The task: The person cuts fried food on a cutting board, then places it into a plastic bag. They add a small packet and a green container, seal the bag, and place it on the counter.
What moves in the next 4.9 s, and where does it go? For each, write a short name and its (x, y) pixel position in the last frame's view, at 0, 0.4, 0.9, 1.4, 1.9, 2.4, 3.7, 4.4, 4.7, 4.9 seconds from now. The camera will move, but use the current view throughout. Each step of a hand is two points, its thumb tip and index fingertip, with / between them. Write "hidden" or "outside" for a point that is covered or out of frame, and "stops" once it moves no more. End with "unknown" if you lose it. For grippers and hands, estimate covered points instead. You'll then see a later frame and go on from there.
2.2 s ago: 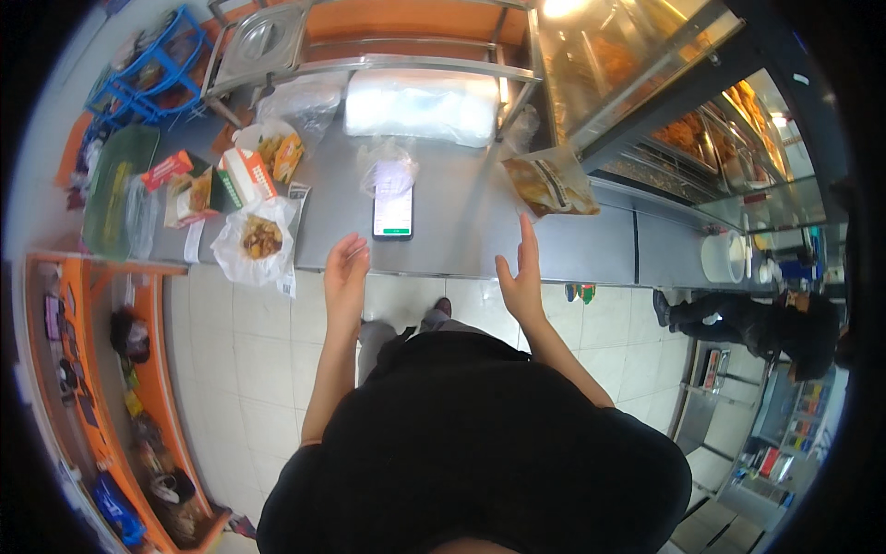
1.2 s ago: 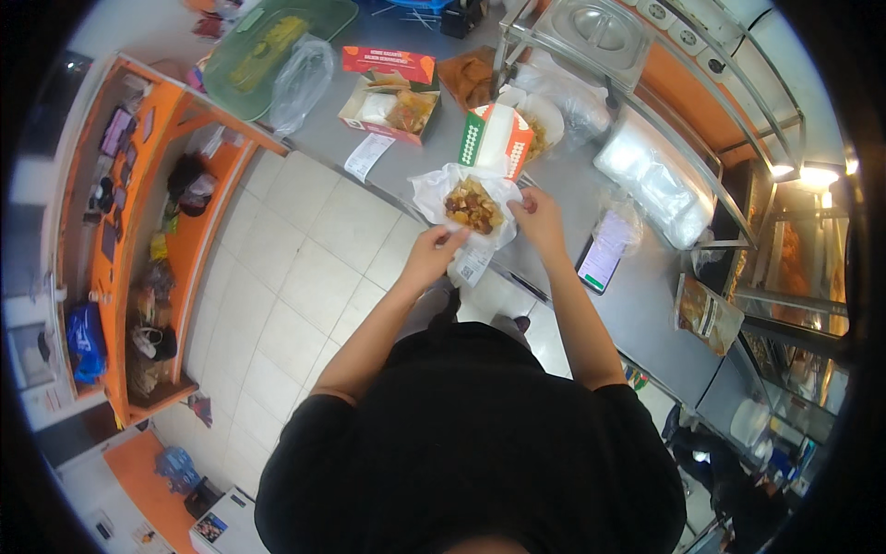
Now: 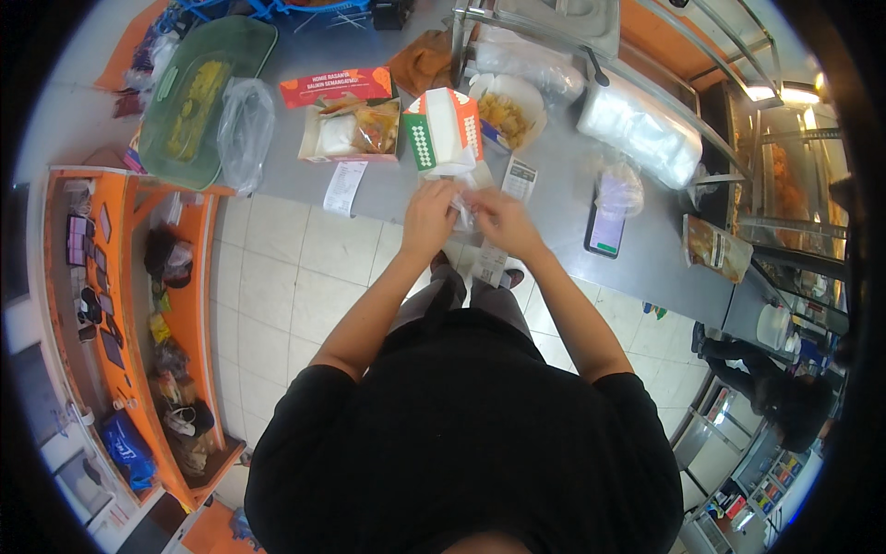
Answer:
white takeaway box with yellow lettering: (446, 145) (446, 147) (463, 172) (441, 196) (451, 175) (517, 199) (509, 221) stops
clear tub of green seasoning: hidden hidden hidden hidden hidden hidden hidden (526, 282) (573, 227) (594, 207)
left hand: (454, 208)/(461, 187) (435, 187)/(434, 175) (425, 166)/(440, 163) (404, 198)/(401, 194) (460, 216)/(438, 152) (499, 239)/(528, 182) (782, 385)/(814, 316) (529, 321)/(495, 239) (559, 256)/(522, 174) (489, 137)/(446, 126)
right hand: (472, 203)/(472, 188) (462, 138)/(485, 118) (499, 176)/(498, 146) (494, 202)/(489, 174) (476, 191)/(473, 173) (555, 234)/(571, 210) unknown

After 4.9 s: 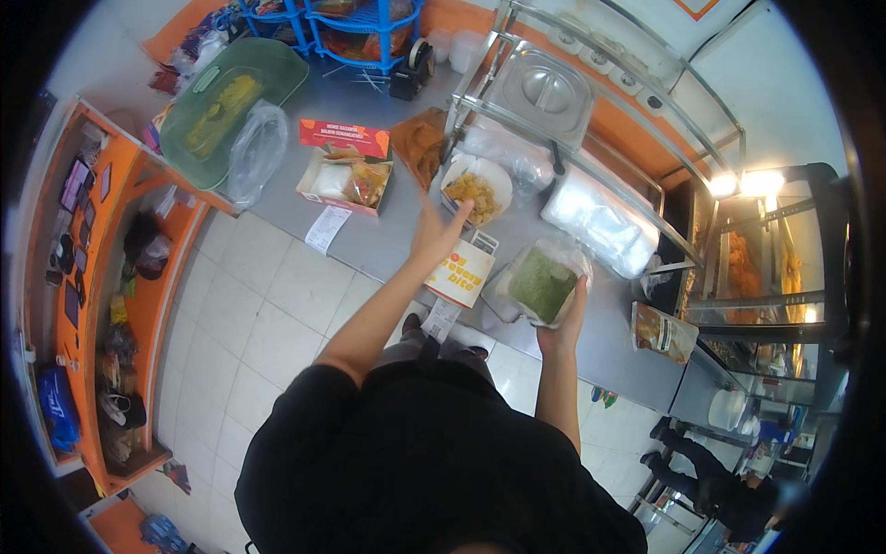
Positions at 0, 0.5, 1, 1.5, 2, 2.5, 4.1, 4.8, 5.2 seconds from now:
colourful carton of fried chicken bites: (473, 191) (450, 228) (473, 259) (478, 268) (469, 248) (476, 252) (460, 247) stops
clear tub of green seasoning: (541, 283) (528, 232) (533, 228) (523, 227) (527, 237) (533, 225) (594, 344) stops
clear tub lid: (504, 296) (504, 296) (504, 296) (504, 296) (504, 296) (504, 296) (508, 295) (611, 350) (609, 347)
left hand: (461, 211)/(427, 195) (423, 222)/(415, 234) (444, 251)/(440, 261) (449, 249)/(441, 263) (439, 239)/(432, 251) (445, 241)/(438, 252) (482, 305)/(525, 268) (589, 370)/(620, 328) (585, 365)/(617, 323)
right hand: (585, 276)/(562, 262) (572, 230)/(572, 210) (557, 222)/(565, 205) (548, 221)/(557, 205) (557, 230)/(564, 214) (564, 218)/(575, 202) (624, 339)/(603, 342) (603, 349)/(609, 335) (598, 354)/(617, 334)

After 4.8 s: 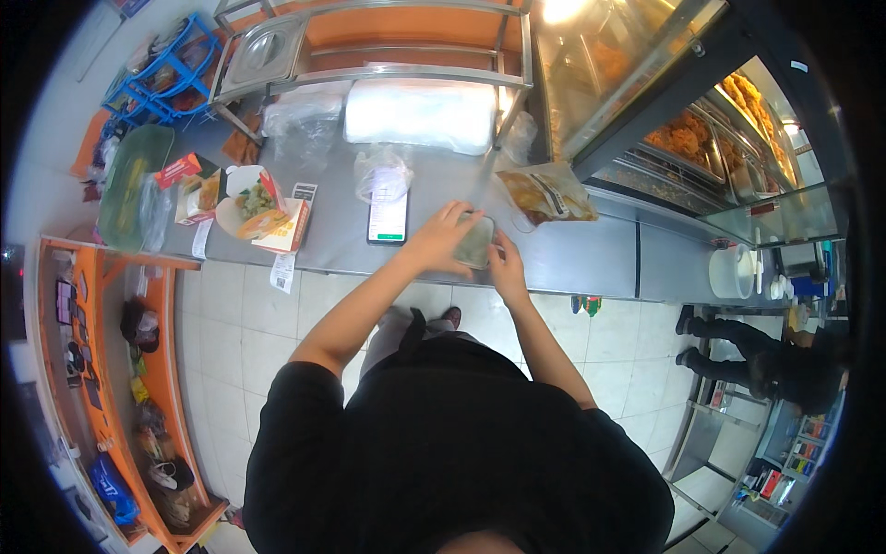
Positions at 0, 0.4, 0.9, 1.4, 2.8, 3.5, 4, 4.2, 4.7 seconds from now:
colourful carton of fried chicken bites: (253, 204) (253, 204) (253, 204) (253, 204) (334, 236) (348, 262) (343, 259) (342, 259) (353, 264)
clear tub of green seasoning: (473, 244) (475, 241) (446, 245) hidden hidden hidden hidden hidden hidden
clear tub lid: (471, 237) (475, 236) (449, 240) hidden hidden hidden hidden hidden hidden
left hand: (470, 272)/(483, 210) (464, 267)/(482, 206) (442, 277)/(435, 195) (393, 236)/(361, 177) (339, 276)/(292, 212) (347, 268)/(338, 223) (343, 271)/(331, 224) unknown
right hand: (491, 243)/(499, 226) (483, 251)/(498, 220) (450, 280)/(452, 213) unknown

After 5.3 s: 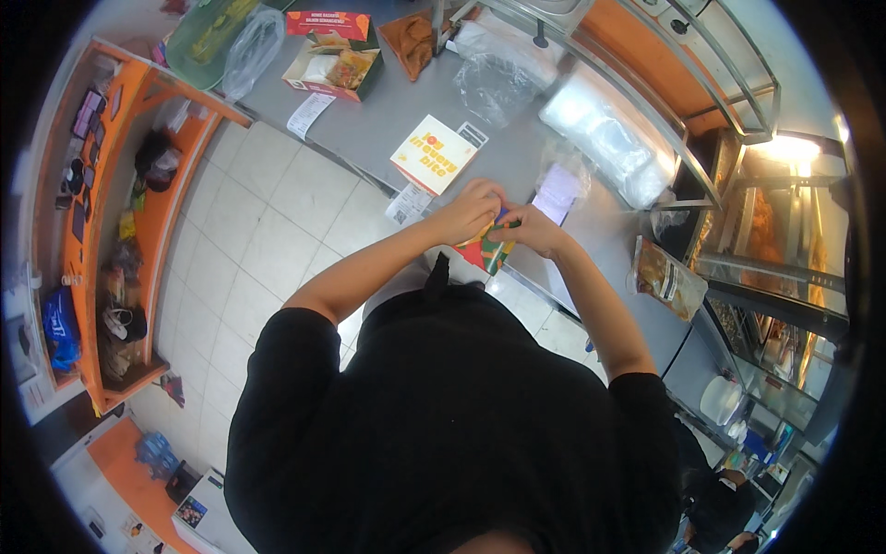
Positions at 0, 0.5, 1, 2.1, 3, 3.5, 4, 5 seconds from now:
colourful carton of fried chicken bites: (486, 245) (486, 243) (484, 242) (488, 245) (492, 237) (500, 210) (514, 188) (482, 188)
crumpled clear plastic glove: (566, 173) (566, 173) (566, 173) (566, 173) (566, 173) (586, 180) (604, 187) (522, 108)
left hand: (491, 216)/(490, 216) (493, 218)/(490, 218) (492, 219)/(491, 221) (496, 222)/(492, 225) (500, 215)/(497, 217) (496, 214)/(501, 191) (497, 199)/(508, 156) (352, 185)/(348, 166)
right hand: (492, 240)/(493, 234) (495, 236)/(497, 234) (492, 239)/(499, 244) (493, 246)/(491, 241) (498, 237)/(494, 232) (510, 208)/(517, 192) (585, 199)/(603, 189) (484, 211)/(523, 166)

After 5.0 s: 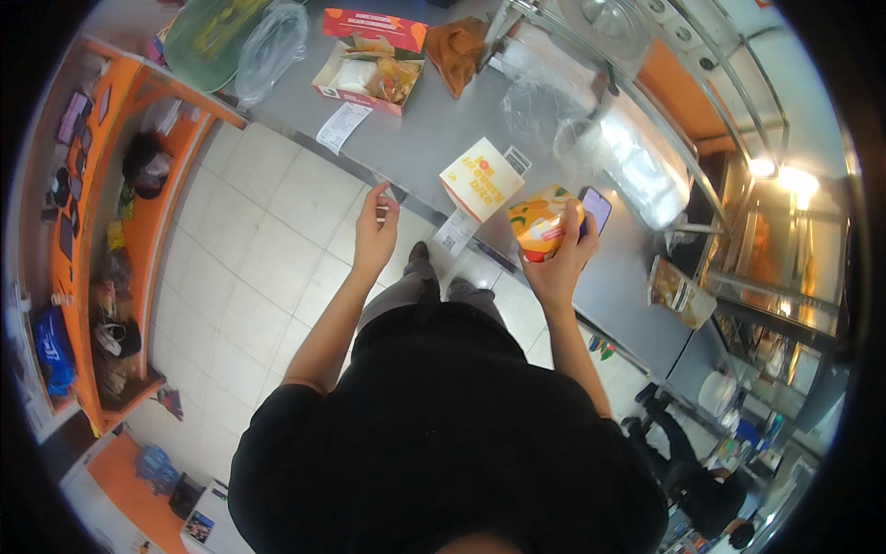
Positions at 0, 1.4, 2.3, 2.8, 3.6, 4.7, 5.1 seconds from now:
colourful carton of fried chicken bites: (544, 223) (517, 232) (469, 165) (455, 182) stops
clear plastic carrier bag: hidden hidden hidden (547, 73) (532, 156) (488, 475) (440, 448)
left hand: (395, 207)/(389, 186) (407, 209)/(401, 187) (406, 183)/(406, 173) (414, 145)/(414, 143) (549, 61)/(555, 70) (430, 431)/(440, 420) (457, 448)/(464, 441)
right hand: (532, 238)/(577, 201) (506, 246)/(538, 199) (458, 191)/(483, 130) (559, 90)/(561, 78) (556, 226)/(568, 225) (549, 497)/(550, 494) (461, 461)/(463, 455)

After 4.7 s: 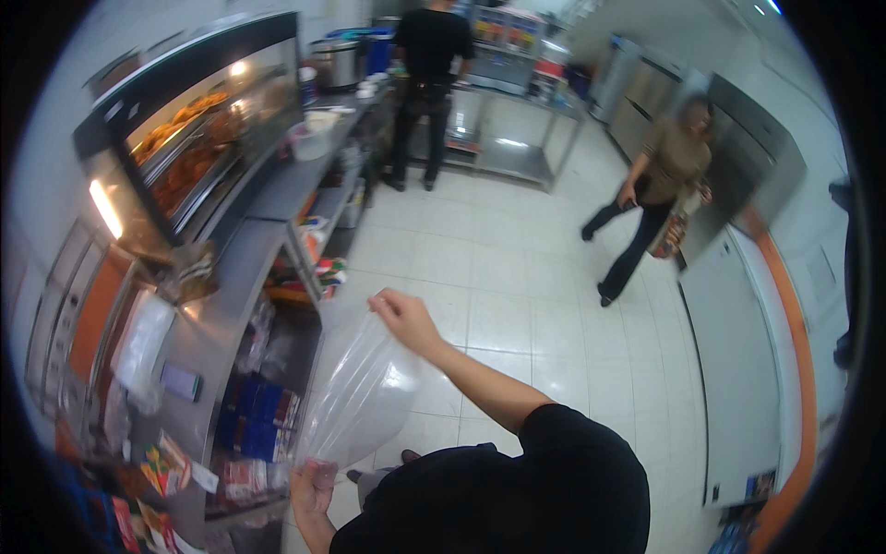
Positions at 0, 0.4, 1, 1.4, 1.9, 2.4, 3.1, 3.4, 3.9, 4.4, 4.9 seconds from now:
white takeaway box with yellow lettering: (163, 421) (163, 421) (163, 421) (163, 421) (163, 421) (149, 404) (132, 381) (147, 382) (152, 426) (125, 412) hidden
colourful carton of fried chicken bites: (165, 468) (165, 468) (165, 468) (165, 468) (165, 468) (152, 417) (124, 367) (142, 369) (169, 440) (125, 428) (125, 428)
clear plastic carrier bag: (353, 388) (344, 442) (332, 427) (314, 435) (276, 487) (188, 438) (149, 435) (180, 435) (164, 432) (120, 418) (81, 417)
left hand: (306, 459)/(304, 449) (343, 424)/(338, 417) (317, 434)/(297, 418) (266, 437)/(252, 436) (249, 514)/(251, 511) (144, 448)/(161, 444) (126, 448)/(132, 447) (169, 459)/(179, 472) (167, 466)/(168, 467) (100, 462)/(106, 456) (60, 441)/(70, 426)
right hand: (370, 301)/(374, 299) (358, 417)/(359, 413) (320, 419)/(314, 415) (336, 403)/(328, 407) (262, 425)/(268, 437) (144, 394)/(165, 398) (131, 338)/(135, 353) (144, 343)/(149, 349) (158, 413)/(156, 392) (134, 388)/(134, 382) (89, 370)/(85, 363)

